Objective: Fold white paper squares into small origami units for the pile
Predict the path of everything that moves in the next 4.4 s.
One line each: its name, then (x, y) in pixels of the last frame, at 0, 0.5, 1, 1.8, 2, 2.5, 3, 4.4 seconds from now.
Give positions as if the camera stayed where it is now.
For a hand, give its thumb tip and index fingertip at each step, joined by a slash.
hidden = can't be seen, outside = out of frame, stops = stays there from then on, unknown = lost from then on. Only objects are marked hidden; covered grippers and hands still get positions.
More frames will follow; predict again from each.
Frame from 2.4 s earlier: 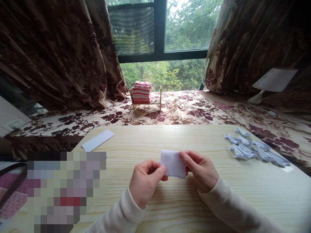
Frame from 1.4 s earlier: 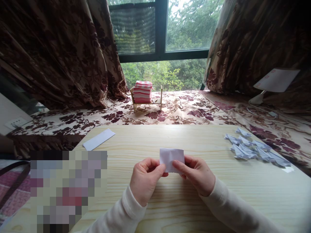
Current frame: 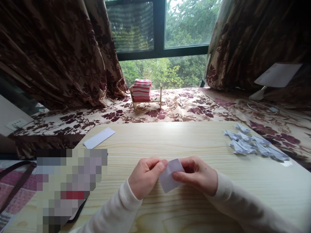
white folded paper sheet: (171, 175) (172, 174) (176, 182) (177, 176) (179, 170) (175, 170) (170, 158) (170, 159)
left hand: (170, 162)/(169, 177) (168, 163)/(171, 174) (172, 170)/(176, 181) (171, 166)/(172, 179) (161, 159)/(161, 171) (169, 160)/(168, 168) (169, 162)/(164, 164) (170, 164)/(169, 174)
right hand: (172, 178)/(169, 181) (170, 169)/(172, 171) (170, 170)/(176, 174) (173, 161)/(176, 166) (179, 153)/(182, 158) (181, 147)/(179, 154) (176, 157)/(177, 161) (172, 163)/(174, 170)

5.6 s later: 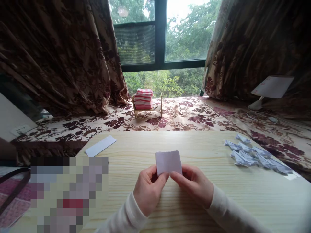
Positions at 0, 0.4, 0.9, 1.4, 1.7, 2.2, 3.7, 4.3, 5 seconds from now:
white folded paper sheet: (169, 164) (172, 161) (169, 169) (172, 177) (174, 181) (174, 180) (172, 176) (172, 176) (172, 179)
left hand: (172, 172)/(172, 176) (168, 171)/(165, 179) (171, 172)/(174, 179) (171, 176)/(175, 188) (171, 178)/(174, 184) (170, 179)/(175, 185) (171, 172)/(174, 179) (172, 174)/(177, 183) (171, 171)/(178, 182)
right hand: (170, 172)/(170, 180) (173, 171)/(176, 178) (170, 179)/(167, 182) (173, 176)/(171, 175) (176, 175)/(172, 177) (177, 175)/(173, 180) (179, 168)/(176, 169) (175, 167)/(176, 175) (173, 171)/(175, 178)

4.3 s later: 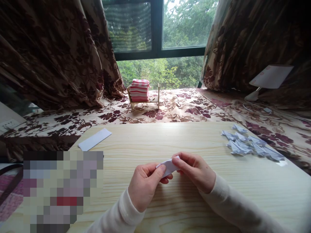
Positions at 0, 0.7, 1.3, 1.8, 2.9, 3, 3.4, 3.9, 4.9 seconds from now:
white folded paper sheet: (168, 168) (168, 170) (169, 171) (169, 172) (172, 175) (172, 181) (173, 179) (170, 176) (167, 166)
left hand: (169, 165)/(174, 174) (167, 163)/(174, 173) (169, 163)/(175, 173) (170, 165)/(175, 173) (162, 164)/(163, 179) (169, 171)/(164, 187) (169, 171)/(164, 188) (168, 168)/(162, 183) (168, 172)/(166, 156)
right hand: (172, 158)/(172, 166) (170, 163)/(172, 169) (170, 163)/(171, 169) (169, 164)/(171, 170) (174, 164)/(178, 169) (170, 170)/(174, 176) (172, 165)/(177, 171) (167, 170)/(171, 176) (170, 163)/(166, 161)

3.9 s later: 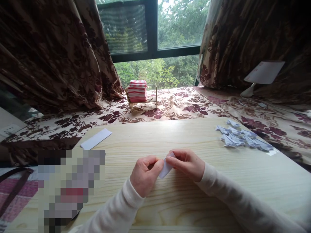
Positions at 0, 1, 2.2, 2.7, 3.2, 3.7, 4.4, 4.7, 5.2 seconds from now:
white folded paper sheet: (166, 167) (163, 158) (159, 155) (158, 155) (160, 156) (165, 160) (168, 166) (166, 160) (164, 175)
left hand: (165, 160)/(160, 174) (164, 164)/(162, 150) (160, 158)/(159, 147) (156, 158)/(160, 147) (158, 160)/(157, 146) (161, 159)/(163, 161) (165, 165)/(165, 172) (160, 160)/(160, 167) (163, 167)/(157, 180)
right hand: (163, 161)/(168, 168) (166, 156)/(163, 155) (167, 159)/(158, 156) (167, 159)/(158, 158) (166, 157)/(160, 151) (165, 160)/(165, 145) (167, 160)/(170, 163) (175, 144)/(176, 150) (161, 167)/(165, 174)

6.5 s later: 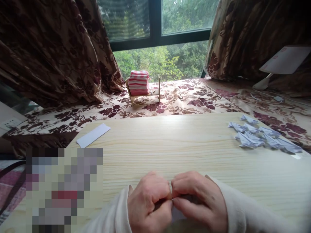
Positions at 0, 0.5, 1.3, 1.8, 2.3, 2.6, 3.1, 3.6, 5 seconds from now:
white folded paper sheet: (176, 212) (177, 210) (178, 207) (178, 211) (180, 204) (178, 190) (166, 146) (170, 151) (174, 157)

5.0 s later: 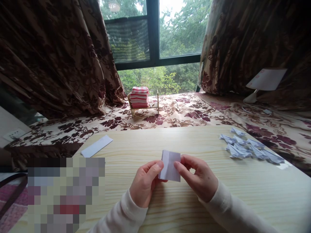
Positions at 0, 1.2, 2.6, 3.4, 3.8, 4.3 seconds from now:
white folded paper sheet: (170, 166) (164, 170) (160, 161) (173, 184) (175, 185) (173, 185)
left hand: (163, 161)/(169, 166) (169, 167)/(169, 162) (164, 162)/(164, 156) (160, 175)/(163, 170) (169, 183)/(174, 178) (169, 183)/(173, 178)
right hand: (175, 163)/(180, 174) (169, 172)/(168, 167) (178, 153)/(173, 151) (180, 171)/(177, 169) (180, 170)/(177, 170) (181, 174)/(176, 178)

